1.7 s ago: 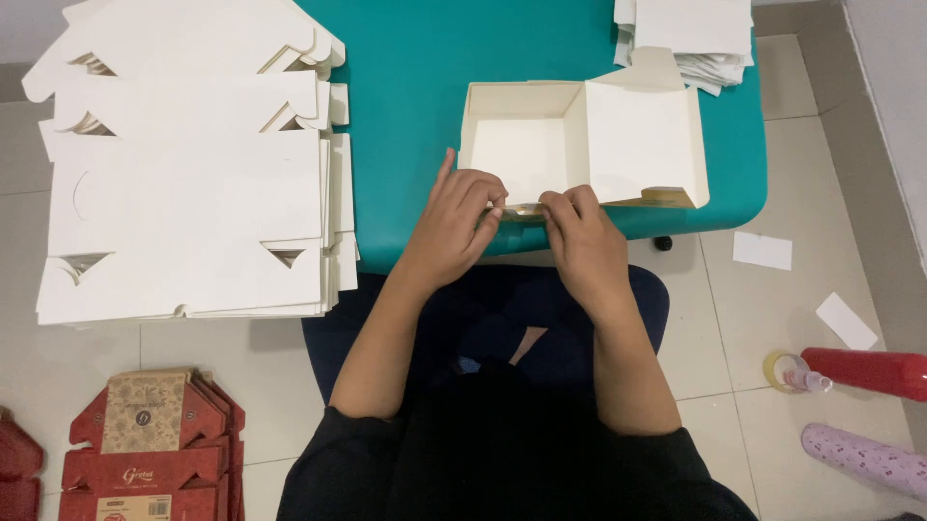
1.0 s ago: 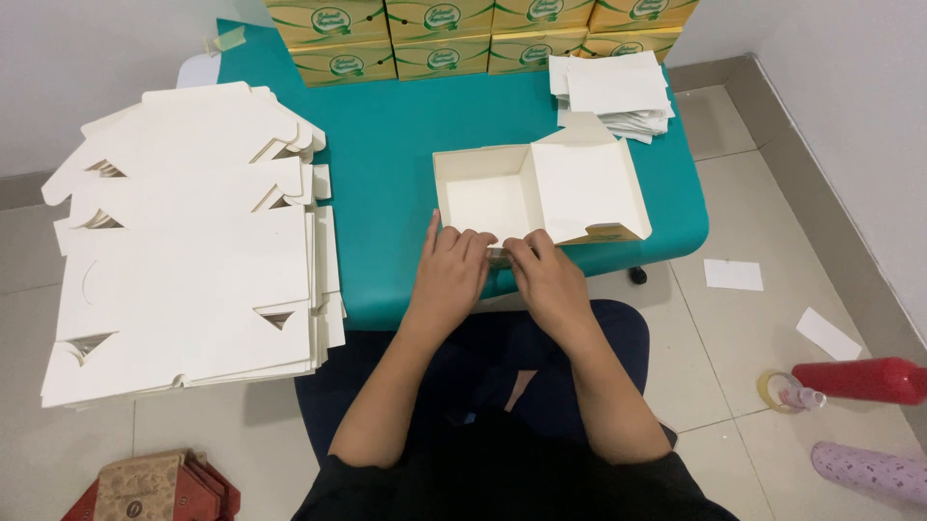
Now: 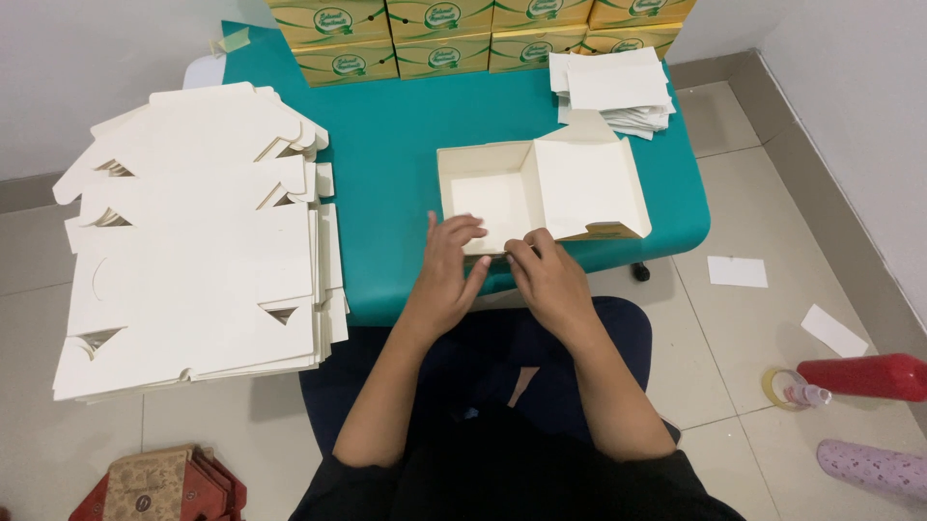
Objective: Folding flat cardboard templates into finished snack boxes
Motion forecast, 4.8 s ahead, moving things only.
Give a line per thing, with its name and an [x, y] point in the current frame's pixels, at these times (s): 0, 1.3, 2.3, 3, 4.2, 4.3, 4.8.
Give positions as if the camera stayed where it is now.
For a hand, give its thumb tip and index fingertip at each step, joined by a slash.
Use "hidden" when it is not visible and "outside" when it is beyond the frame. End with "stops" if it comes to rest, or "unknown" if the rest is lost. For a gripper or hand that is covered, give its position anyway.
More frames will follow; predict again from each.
yellow and green snack box: [521, 195] [469, 209] [463, 199] [468, 193] [475, 213] stops
left hand: [489, 255]/[486, 236] [404, 222]/[389, 190] [413, 224]/[396, 190] [414, 230]/[406, 192] stops
right hand: [513, 257]/[509, 254] [563, 188]/[542, 185] [543, 126]/[514, 134] [527, 133]/[518, 111] [538, 202]/[538, 147] stops

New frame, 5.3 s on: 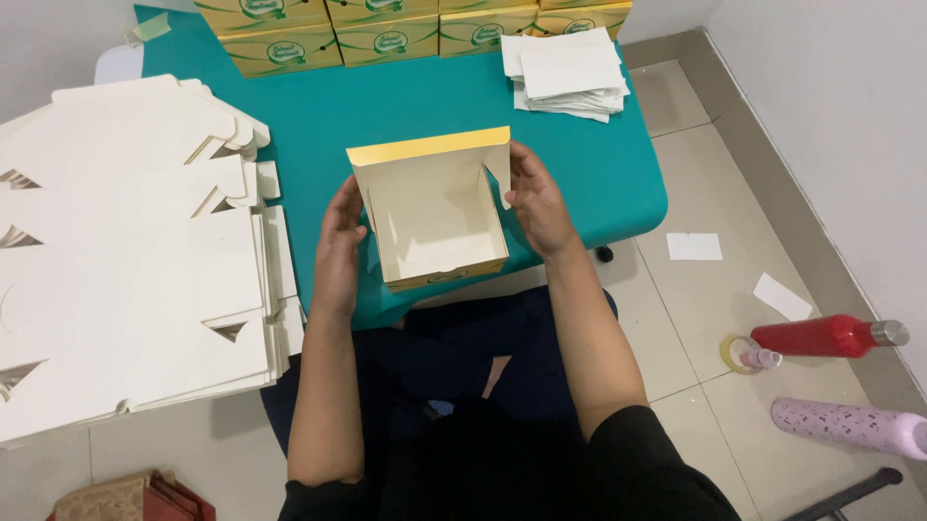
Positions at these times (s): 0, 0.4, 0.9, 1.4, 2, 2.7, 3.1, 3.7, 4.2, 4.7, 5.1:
left hand: [364, 232]/[355, 180] [382, 230]/[357, 179] [382, 237]/[359, 183] [381, 247]/[360, 187] [388, 262]/[365, 195] [401, 277]/[400, 265] [397, 275]/[387, 262] [399, 282]/[395, 275] [443, 300]/[380, 258] [428, 300]/[375, 254] [453, 312]/[382, 259]
right hand: [509, 200]/[499, 141] [508, 206]/[501, 149] [516, 219]/[504, 157] [511, 220]/[502, 157] [503, 231]/[494, 173] [497, 252]/[494, 228] [495, 258]/[494, 231] [495, 263]/[489, 246] [490, 265]/[492, 240] [494, 264]/[492, 241] [495, 269]/[512, 237]

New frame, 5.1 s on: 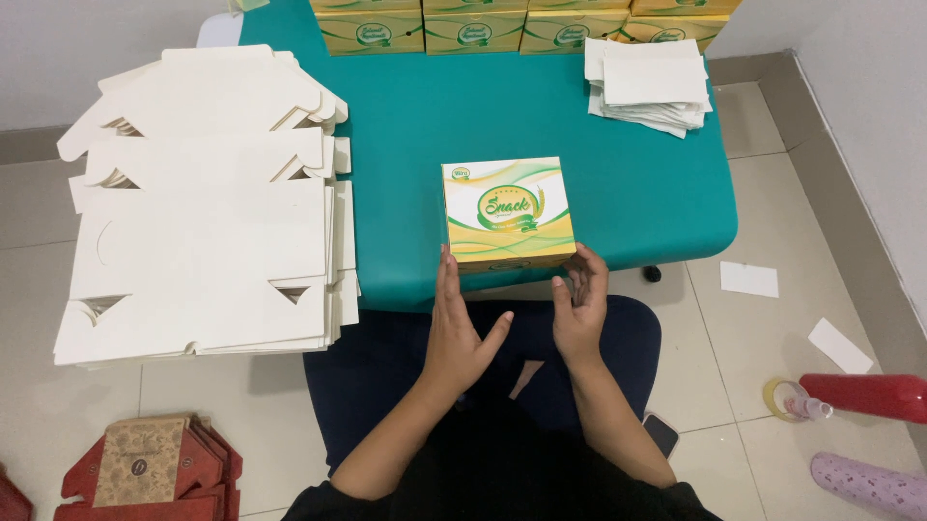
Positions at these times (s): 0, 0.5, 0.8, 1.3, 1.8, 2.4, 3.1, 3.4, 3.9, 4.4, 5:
yellow and green snack box: [507, 213] [507, 213] [504, 212] [487, 2] outside outside hidden hidden hidden hidden hidden
left hand: [510, 313]/[450, 252] [508, 314]/[444, 255] [516, 314]/[440, 254] [486, 81]/[373, 19] [306, 5]/outside outside [284, 195]/[255, 139] [239, 351]/[189, 274] [205, 346]/[167, 278] [197, 335]/[167, 283] [189, 348]/[148, 276]
right hand: [555, 276]/[577, 246] [551, 278]/[575, 246] [542, 280]/[573, 243] [498, 140]/[509, 93] [356, 50]/outside outside [365, 161]/[348, 114] [315, 351]/[288, 285] [319, 337]/[304, 288] [309, 333]/[298, 287] [268, 309]/[228, 282]

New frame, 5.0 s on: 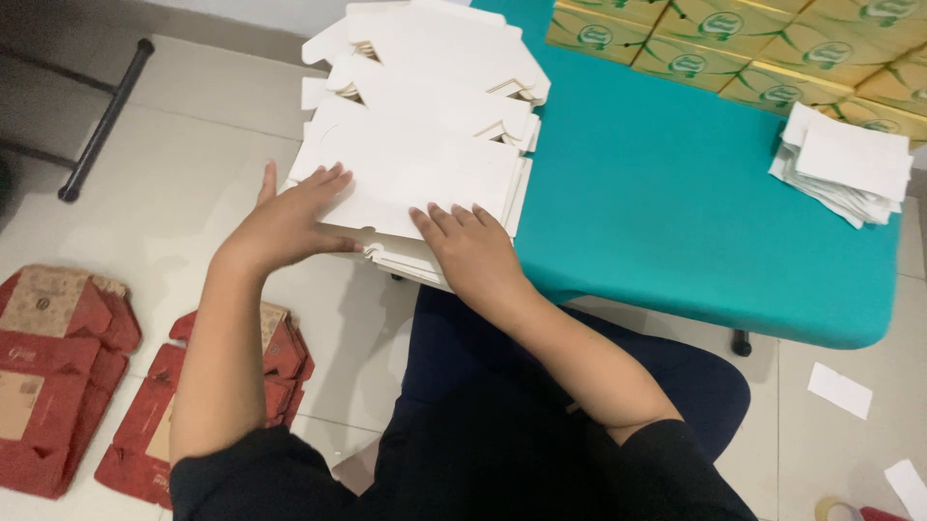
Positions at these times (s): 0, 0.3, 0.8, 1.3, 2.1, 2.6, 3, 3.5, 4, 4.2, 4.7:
flat cardboard box template: [417, 127] [454, 138] [666, 226] [690, 214] [674, 202] [677, 216] [713, 206] [680, 213] stops
left hand: [363, 252]/[348, 179] [361, 203]/[384, 171] [584, 308]/[604, 300] [639, 324]/[681, 299] [624, 339]/[647, 280] [653, 381]/[696, 331] [665, 356]/[696, 331] [656, 319]/[659, 262] [650, 311]/[648, 259] [647, 310]/[644, 264] [633, 303]/[621, 248]
right hand: [440, 244]/[416, 208] [512, 222]/[483, 196] [719, 352]/[705, 327] [685, 298]/[678, 271] [643, 293]/[662, 258] [675, 315]/[665, 290] [757, 228]/[736, 216] [696, 210]/[691, 193] [719, 285]/[716, 270] [671, 270]/[667, 257] [747, 288]/[738, 282]

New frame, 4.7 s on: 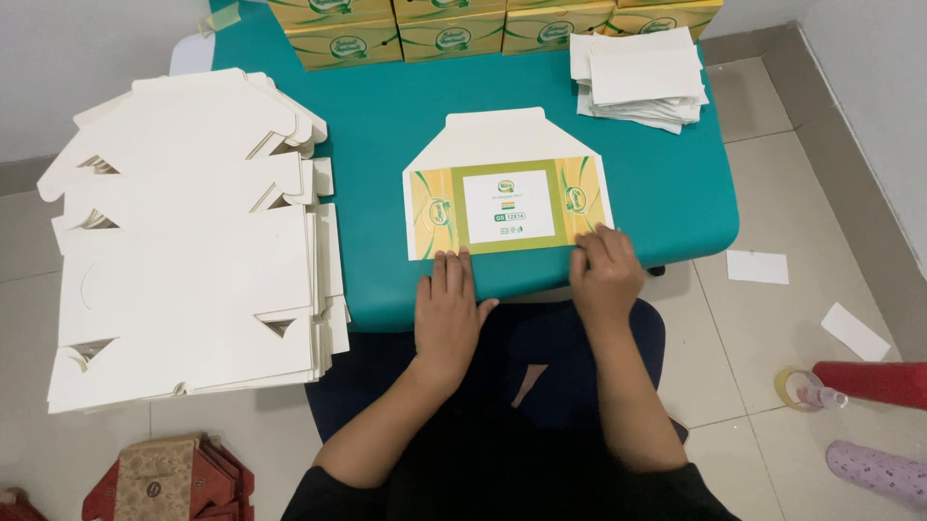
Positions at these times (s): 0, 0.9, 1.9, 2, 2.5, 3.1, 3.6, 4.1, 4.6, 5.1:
flat cardboard box template: [504, 188] [509, 192] [529, 219] [526, 213] [504, 208] stops
left hand: [497, 301]/[463, 254] [450, 250]/[391, 219] [435, 268]/[407, 226] [438, 250]/[413, 210] [473, 277]/[448, 227] [513, 330]/[499, 276] [510, 319]/[501, 277] [510, 336]/[502, 280] stops
right hand: [591, 243]/[580, 241] [562, 253]/[607, 211] [601, 257]/[644, 220] [622, 243]/[659, 208] [500, 288]/[501, 260] [559, 273]/[553, 263] [515, 291]/[509, 273] stops

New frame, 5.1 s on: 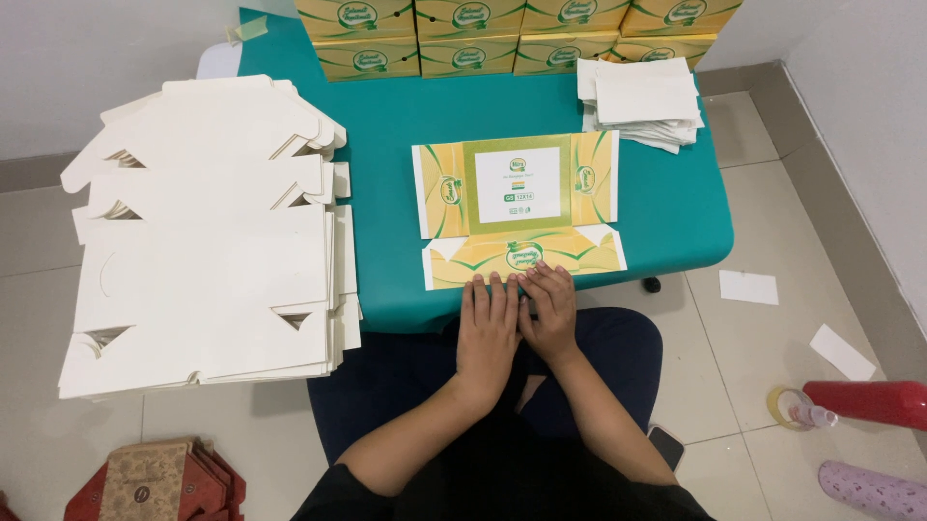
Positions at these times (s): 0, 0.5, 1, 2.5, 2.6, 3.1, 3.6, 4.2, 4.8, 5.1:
flat cardboard box template: [519, 208] [519, 207] [516, 206] [621, 215] [599, 200] [547, 226] [543, 222] [546, 215] stops
left hand: [519, 338]/[511, 281] [521, 340]/[514, 281] [523, 334]/[507, 276] [524, 335]/[510, 295] [502, 329]/[479, 298] [447, 305]/[452, 288] [433, 298]/[442, 277] [454, 321]/[463, 280] [482, 305]/[469, 278] [477, 308]/[470, 275]
right hand: [522, 293]/[518, 273] [524, 292]/[520, 273] [766, 383]/[865, 370] [654, 324]/[663, 283] [587, 303]/[560, 290] [505, 334]/[500, 287] [451, 325]/[454, 277] [525, 273]/[531, 235] [546, 280]/[537, 264] [491, 288]/[485, 267]

